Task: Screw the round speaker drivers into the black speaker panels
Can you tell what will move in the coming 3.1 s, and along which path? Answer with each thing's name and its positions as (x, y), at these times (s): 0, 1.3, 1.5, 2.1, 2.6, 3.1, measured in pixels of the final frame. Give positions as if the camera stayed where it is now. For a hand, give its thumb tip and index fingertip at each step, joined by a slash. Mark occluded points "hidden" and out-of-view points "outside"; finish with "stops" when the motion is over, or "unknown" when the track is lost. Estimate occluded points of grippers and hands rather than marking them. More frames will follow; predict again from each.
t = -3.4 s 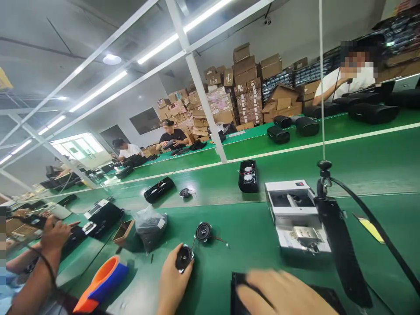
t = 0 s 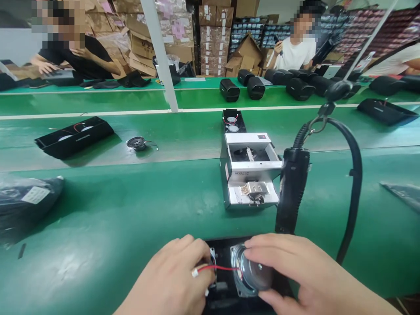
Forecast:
round speaker driver with red wire: (251, 269) (237, 260) (238, 263) (237, 259) (237, 258) (238, 265)
left hand: (196, 271)/(209, 281) (202, 270)/(207, 263) (202, 264)/(206, 264) (204, 265)/(209, 262) (215, 259)/(209, 262) (213, 262)/(208, 265)
right hand: (269, 281)/(247, 259) (244, 273)/(232, 260) (237, 278)/(225, 260) (239, 275)/(230, 259) (242, 274)/(232, 260) (241, 286)/(233, 260)

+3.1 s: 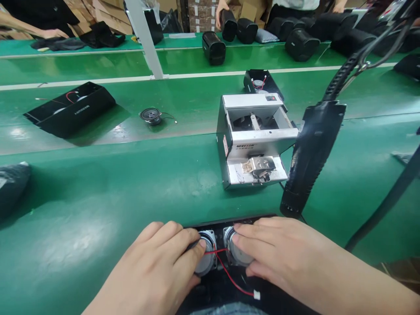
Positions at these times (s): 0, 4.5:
left hand: (209, 254)/(205, 252) (241, 253)/(241, 230)

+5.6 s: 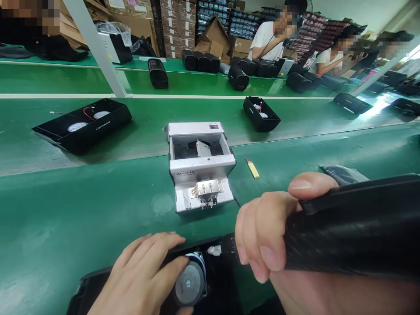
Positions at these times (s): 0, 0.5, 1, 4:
black electric screwdriver: hidden (315, 237) (279, 237) outside

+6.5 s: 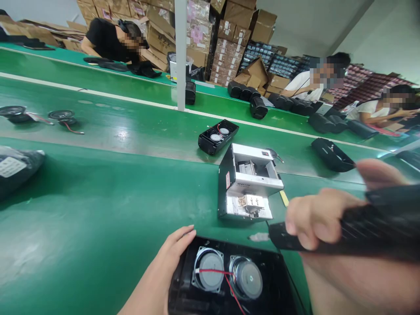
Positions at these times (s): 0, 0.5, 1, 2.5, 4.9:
black electric screwdriver: hidden (317, 253) (298, 247) (353, 204) hidden
left hand: (205, 294)/(196, 227) outside/(192, 234) outside/(192, 236) (204, 290)/(197, 224) outside/(197, 237)

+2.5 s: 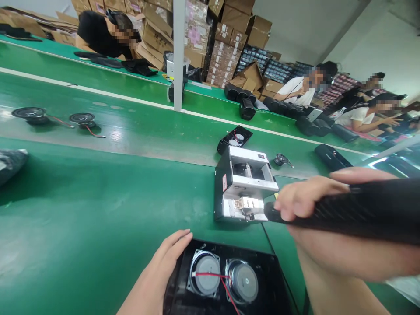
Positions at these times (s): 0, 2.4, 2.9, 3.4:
black speaker panel: (226, 282) (227, 292) (225, 292) (228, 286)
black electric screwdriver: (351, 210) hidden hidden (389, 208)
left hand: (200, 296)/(194, 228) outside/(194, 241) outside/(192, 243) (193, 292)/(203, 274)

